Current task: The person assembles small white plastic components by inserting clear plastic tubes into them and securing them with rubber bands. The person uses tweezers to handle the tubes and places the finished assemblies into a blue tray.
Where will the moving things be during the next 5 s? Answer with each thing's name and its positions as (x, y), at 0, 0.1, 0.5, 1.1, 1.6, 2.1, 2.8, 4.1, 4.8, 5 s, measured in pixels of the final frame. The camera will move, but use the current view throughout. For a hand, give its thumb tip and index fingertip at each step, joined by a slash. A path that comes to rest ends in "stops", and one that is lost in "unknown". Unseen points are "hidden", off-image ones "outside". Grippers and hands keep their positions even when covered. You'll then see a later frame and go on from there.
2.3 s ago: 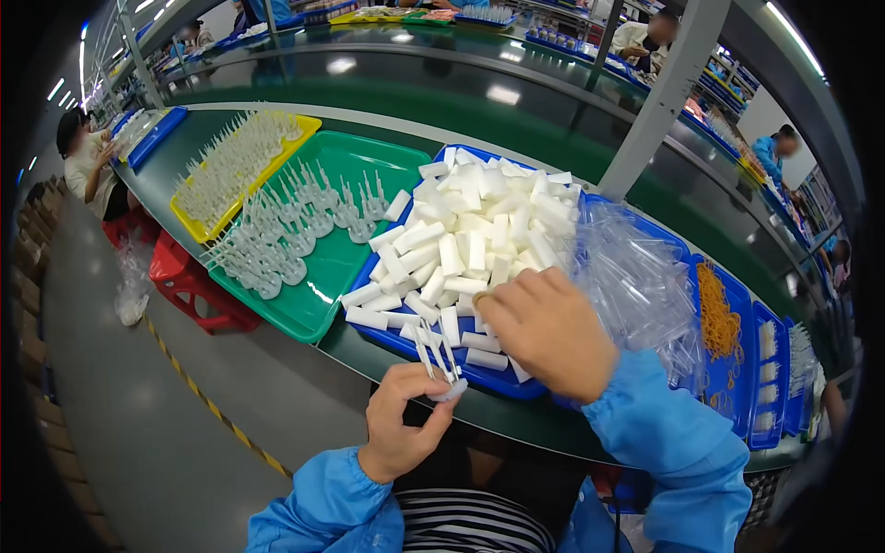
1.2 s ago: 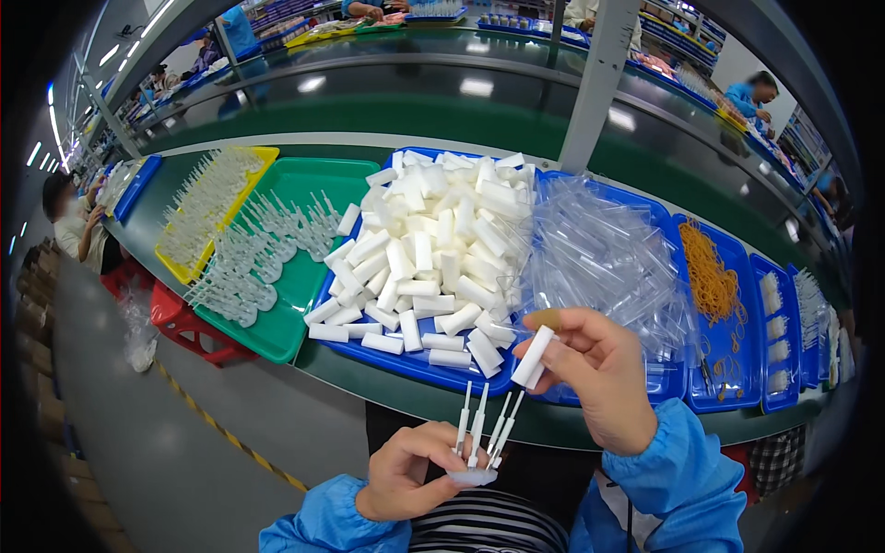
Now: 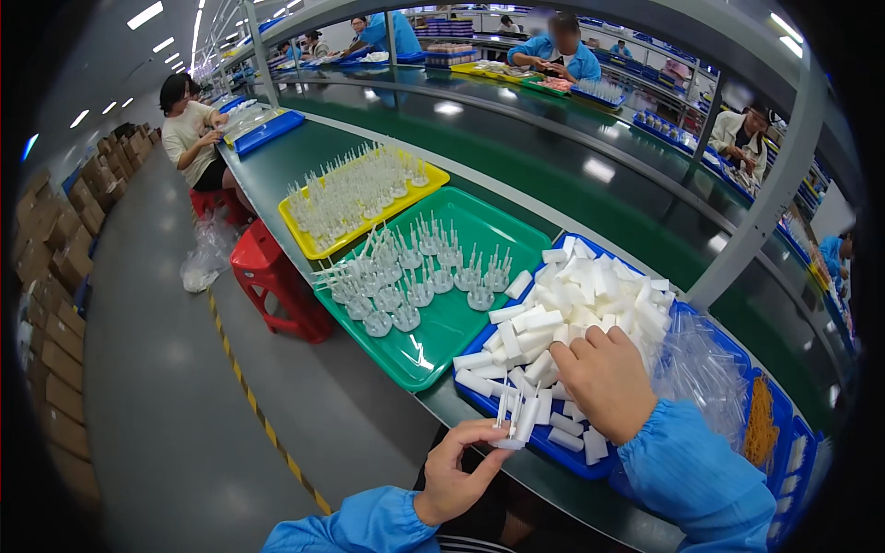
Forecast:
white plastic pronged holder: (510, 429) (509, 426) (532, 432) (566, 480) (561, 478) (523, 448) (549, 471) (538, 484) (509, 436) (515, 447)
white foam piece: (527, 419) (525, 417) (546, 422) (588, 476) (599, 468) (540, 441) (570, 469) hidden hidden hidden
white foam piece: hidden hidden hidden (617, 413) (606, 457) (532, 439) (562, 467) hidden hidden hidden
white foam piece: hidden hidden hidden hidden hidden hidden (585, 415) (557, 464) (504, 419) (507, 430)
left hand: (505, 450)/(495, 433) (507, 449)/(497, 429) (525, 452)/(524, 434) (549, 501)/(572, 494) (545, 490)/(556, 477) (515, 464)/(515, 451) (525, 486)/(547, 483) (531, 490)/(526, 478) (498, 454)/(504, 447) (499, 467)/(516, 461)
right hand: (577, 375)/(567, 357) (575, 374)/(564, 353) (576, 409)/(572, 372) (629, 409)/(631, 393) (626, 452)/(623, 431) (571, 376)/(582, 348) (601, 401)/(592, 386) (554, 486)/(555, 463) (543, 373)/(539, 365) (564, 365)/(559, 346)

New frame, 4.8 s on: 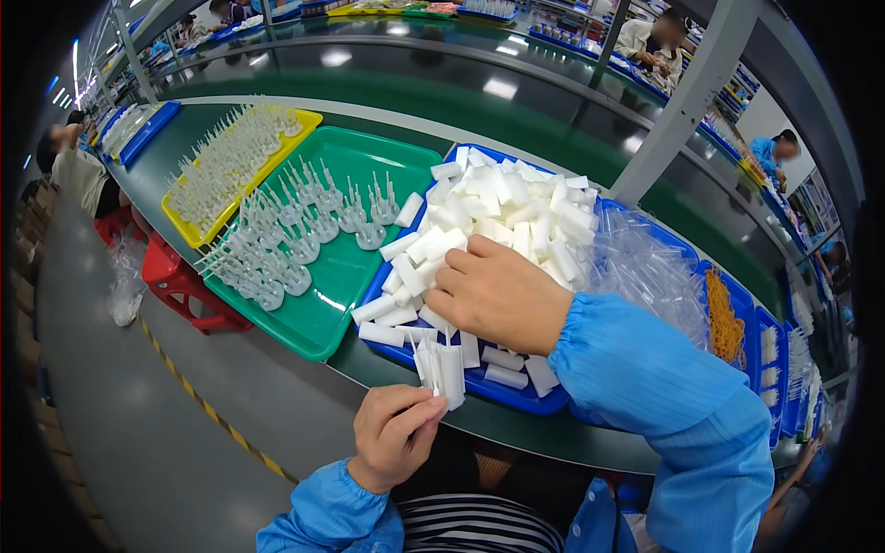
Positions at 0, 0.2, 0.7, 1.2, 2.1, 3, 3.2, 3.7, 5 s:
white plastic pronged holder: (441, 386) (452, 398) (477, 417) (500, 417) (517, 415) (481, 373) (481, 369) (478, 366) (508, 422)
white foam piece: (430, 368) (437, 380) (461, 397) (487, 401) hidden hidden hidden hidden hidden
white foam piece: hidden (469, 290) (510, 368) (524, 388) hidden hidden hidden hidden hidden
left hand: (437, 407)/(438, 401) (443, 423)/(456, 415) (460, 442)/(494, 435) (482, 444)/(518, 440) (494, 430)/(488, 421) (469, 402)/(481, 390) (473, 402)/(486, 388) (475, 404)/(484, 388) (477, 437)/(469, 442)
right hand: (461, 306)/(453, 299) (479, 294)/(468, 273) (532, 361)/(523, 339) (548, 374)/(536, 349) (540, 419)/(527, 391) (521, 288)/(526, 271) (530, 320)/(526, 302) (493, 398)/(471, 387) (532, 427)/(521, 403)

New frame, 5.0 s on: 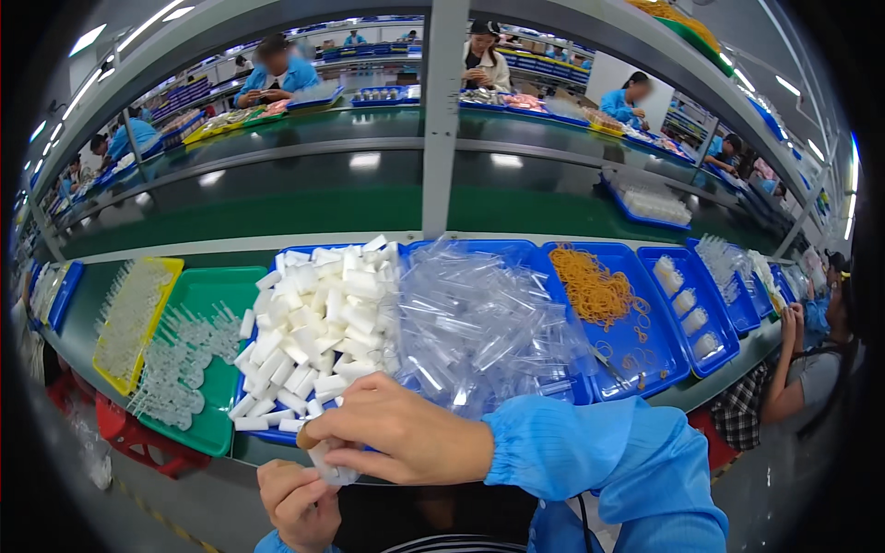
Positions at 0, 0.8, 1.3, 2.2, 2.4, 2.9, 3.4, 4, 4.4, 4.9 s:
white plastic pronged holder: (333, 463) (361, 453) (358, 451) (341, 490) (250, 434) (233, 435) (225, 384) (233, 387) (237, 386) (286, 412)
left hand: (335, 482)/(316, 485) (372, 483)/(336, 451) (365, 478)/(348, 440) (350, 497)/(340, 467) (268, 457)/(251, 434) (250, 446)/(224, 429) (243, 397)/(216, 381) (253, 401)/(226, 386) (260, 398)/(231, 385) (305, 436)/(274, 417)
right hand: (337, 462)/(317, 445) (399, 465)/(384, 447) (394, 471)/(375, 465) (398, 501)/(354, 503) (401, 478)/(357, 473) (250, 359)/(232, 340) (283, 366)/(265, 340) (260, 327)/(247, 300) (346, 388)/(310, 366) (345, 423)/(307, 390)

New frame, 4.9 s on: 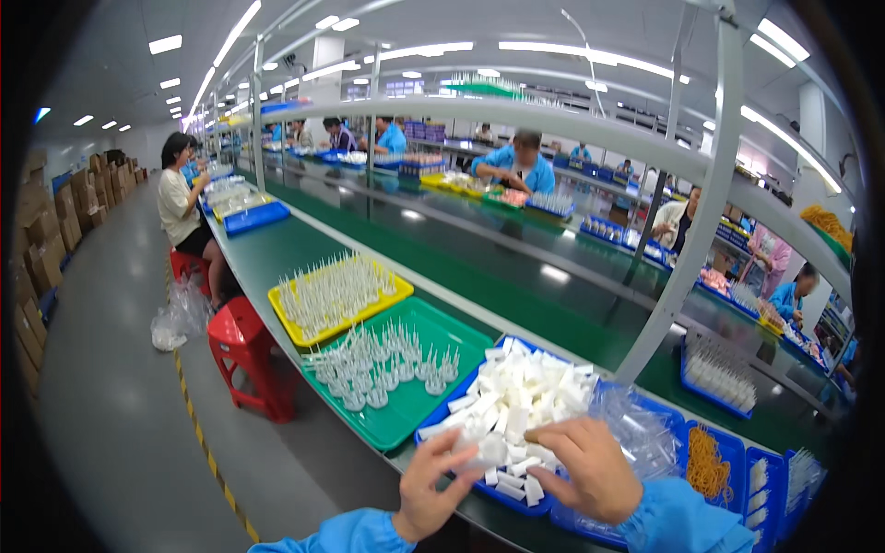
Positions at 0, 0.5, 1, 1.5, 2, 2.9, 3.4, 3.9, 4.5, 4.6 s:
white plastic pronged holder: (481, 452) (556, 537) (575, 548) (608, 544) outside (578, 547) (580, 547) (570, 497) (598, 468) (592, 495)
left hand: (478, 474)/(474, 451) outside/(562, 541) outside/(572, 542) outside/(606, 539) outside/(601, 551) outside/(583, 548) outside/(586, 549) (554, 514)/(566, 491) (584, 484)/(603, 451) (579, 517)/(600, 487)
right hand: (535, 477)/(534, 445) outside/(585, 548) outside/(603, 549) outside/(625, 552) outside (645, 513)/(655, 494) (649, 520)/(657, 499) (657, 513)/(676, 488) (683, 510)/(696, 484) (681, 511)/(695, 484)

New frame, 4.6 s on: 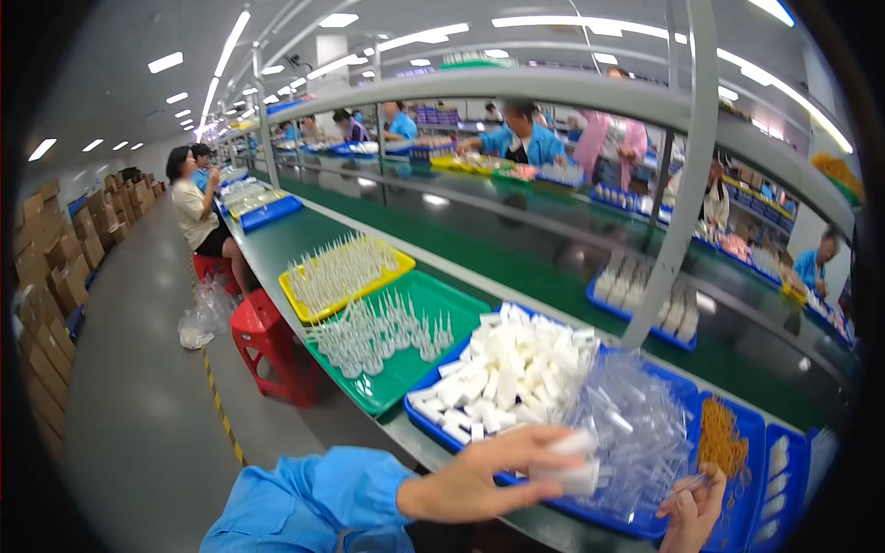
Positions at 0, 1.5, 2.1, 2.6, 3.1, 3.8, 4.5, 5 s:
white plastic pronged holder: (567, 465) (566, 526) (584, 529) (583, 537) (579, 542) (575, 537) stops
clear plastic tube: (690, 485) (594, 541) (610, 532) (587, 550) outside hidden hidden hidden
clear plastic tube: hidden hidden hidden hidden (653, 508) (636, 516) (612, 536) (605, 538)
left hand: (551, 489)/(576, 456) (563, 541)/(575, 525) (558, 551)/(585, 523) outside/(571, 519) outside/(582, 539) (560, 551)/(578, 528) stops
right hand: (684, 494)/(703, 463) (580, 550)/(597, 529) (608, 542)/(628, 512) outside/(611, 532) (636, 527)/(657, 500) (644, 532)/(649, 516) (626, 532)/(628, 525) (604, 542)/(617, 530)

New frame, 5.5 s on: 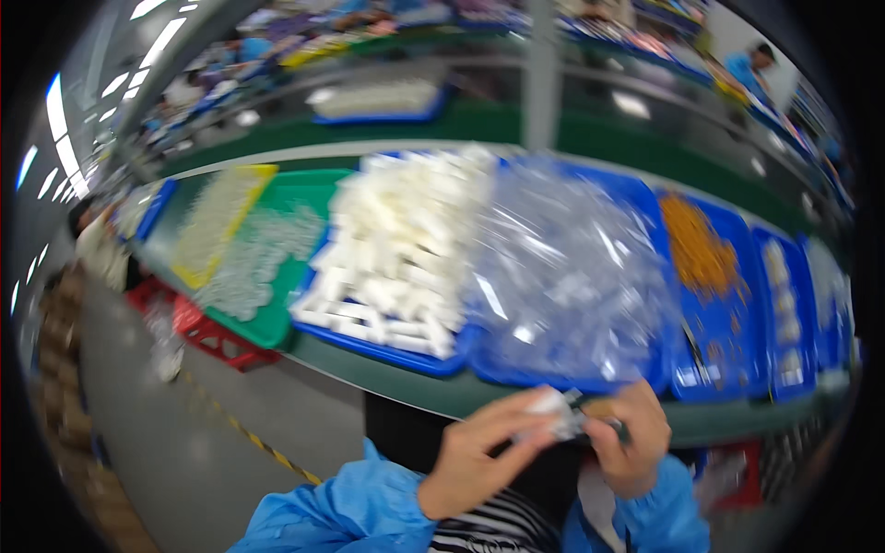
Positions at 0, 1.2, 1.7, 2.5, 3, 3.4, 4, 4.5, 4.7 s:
white plastic pronged holder: (552, 416) (561, 440) (558, 430) (544, 416) (543, 422) (550, 422) (552, 431) (557, 444) (553, 437)
clear plastic tube: (581, 419) (568, 456) (563, 446) hidden hidden hidden hidden hidden hidden
clear plastic tube: hidden hidden hidden (610, 397) (591, 421) (592, 424) (571, 438) (558, 454) (553, 448)
left hand: (539, 435)/(551, 417) (540, 470)/(558, 428) (539, 455)/(560, 421) (533, 442)/(544, 411) (536, 442)/(544, 415) (547, 446)/(553, 414) (524, 460)/(515, 422) (534, 475)/(555, 436) (529, 466)/(552, 433)
right hand: (581, 423)/(595, 412) (564, 472)/(592, 449) (593, 332)/(593, 300) (589, 398)/(636, 357) (555, 421)/(608, 400) (558, 425)/(601, 406) (578, 446)/(604, 414) (564, 477)/(585, 446) (638, 353)/(635, 331)

